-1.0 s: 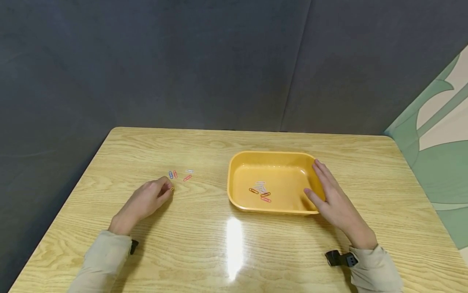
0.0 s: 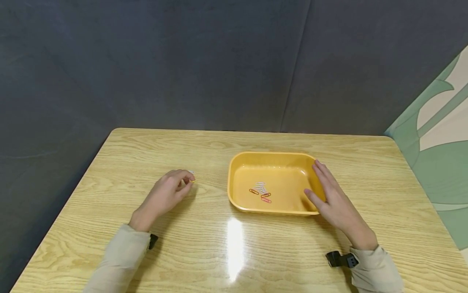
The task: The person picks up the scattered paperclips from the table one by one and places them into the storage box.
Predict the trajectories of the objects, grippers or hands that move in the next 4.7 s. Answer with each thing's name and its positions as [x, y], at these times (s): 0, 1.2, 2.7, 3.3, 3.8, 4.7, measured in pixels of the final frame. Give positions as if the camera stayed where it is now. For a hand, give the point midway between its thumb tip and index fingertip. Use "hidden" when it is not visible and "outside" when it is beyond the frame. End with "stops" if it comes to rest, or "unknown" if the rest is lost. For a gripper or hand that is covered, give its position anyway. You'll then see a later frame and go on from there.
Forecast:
yellow paperclip: [192, 181] [221, 173] [252, 178] [259, 180] hidden hidden
left hand: [198, 183] [227, 175] [257, 180] [264, 182] [265, 185] [265, 186]

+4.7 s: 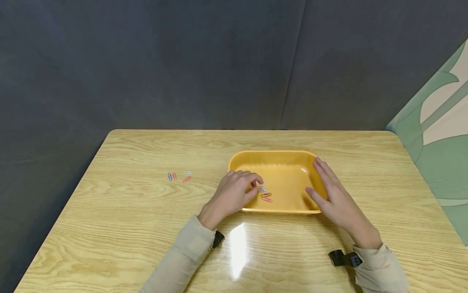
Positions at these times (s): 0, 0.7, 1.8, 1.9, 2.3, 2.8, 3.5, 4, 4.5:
left hand: [265, 186] [243, 168] [210, 164] [208, 165] [201, 173] [196, 174] [192, 182] [192, 184] [192, 179]

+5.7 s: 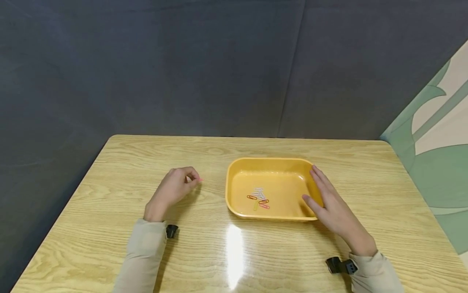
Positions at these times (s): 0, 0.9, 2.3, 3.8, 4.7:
pink paperclip: [200, 181] [221, 181] [250, 185] [265, 196] [262, 203]
left hand: [205, 182] [225, 182] [253, 186] [267, 195] [268, 192]

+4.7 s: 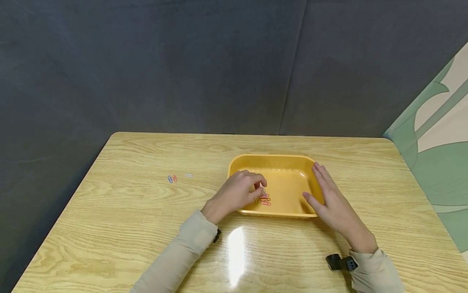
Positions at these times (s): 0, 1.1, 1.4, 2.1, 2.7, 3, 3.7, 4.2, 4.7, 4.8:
left hand: [269, 189] [244, 174] [237, 170] [215, 167] [204, 169] [201, 171] [196, 177] [195, 180] [197, 178] [198, 178]

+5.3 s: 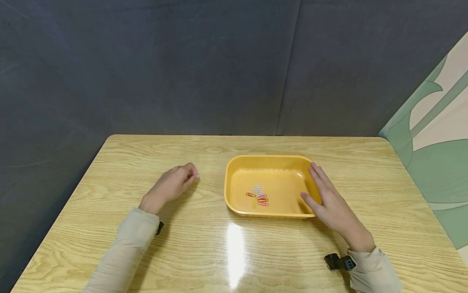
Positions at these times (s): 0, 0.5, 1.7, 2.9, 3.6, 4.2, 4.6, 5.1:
white paperclip: [197, 176] [203, 175] [223, 178] [251, 181] [259, 187] [259, 192] stops
left hand: [202, 177] [208, 175] [228, 179] [254, 182] [263, 188] stops

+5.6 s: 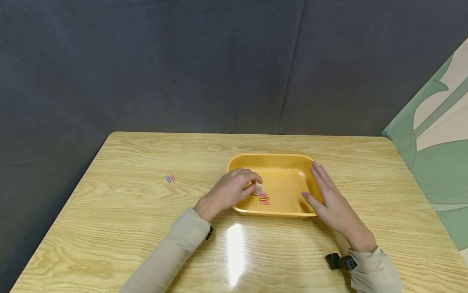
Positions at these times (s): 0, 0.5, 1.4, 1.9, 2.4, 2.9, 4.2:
left hand: [264, 185] [255, 179] [232, 172] [218, 174] [205, 175] [194, 177] [176, 181]

